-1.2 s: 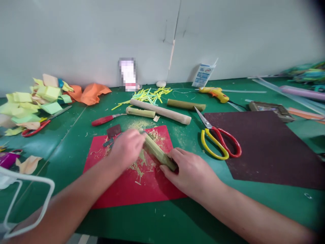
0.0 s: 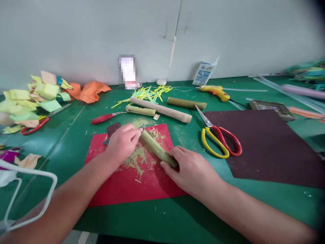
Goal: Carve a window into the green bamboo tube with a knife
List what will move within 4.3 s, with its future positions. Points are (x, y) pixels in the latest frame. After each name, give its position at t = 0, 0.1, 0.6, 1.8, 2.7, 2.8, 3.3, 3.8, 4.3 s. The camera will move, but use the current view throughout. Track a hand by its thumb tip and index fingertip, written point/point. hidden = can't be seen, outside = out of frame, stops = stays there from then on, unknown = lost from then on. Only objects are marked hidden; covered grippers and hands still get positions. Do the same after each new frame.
small metal knife blade: (142, 129) (157, 147) (143, 130) (158, 144) (163, 154) (151, 136) (167, 159) (145, 132) (146, 130)
left hand: (148, 143)/(149, 144) (152, 149)/(154, 149) (144, 138)/(147, 136) (153, 146)/(155, 146) (154, 149)/(158, 147) (152, 146)/(155, 145) (155, 152)/(159, 149) (148, 140)/(151, 140) (148, 140)/(151, 138)

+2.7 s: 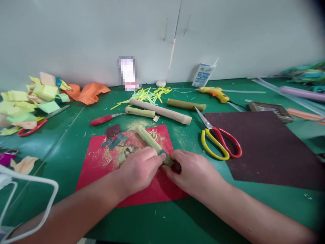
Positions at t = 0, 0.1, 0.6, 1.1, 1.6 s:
small metal knife blade: (163, 155) (151, 136) (167, 159) (144, 131) (146, 130)
left hand: (153, 149)/(157, 147) (152, 146)/(154, 145) (155, 152)/(159, 149) (148, 140)/(150, 140) (148, 140)/(150, 138)

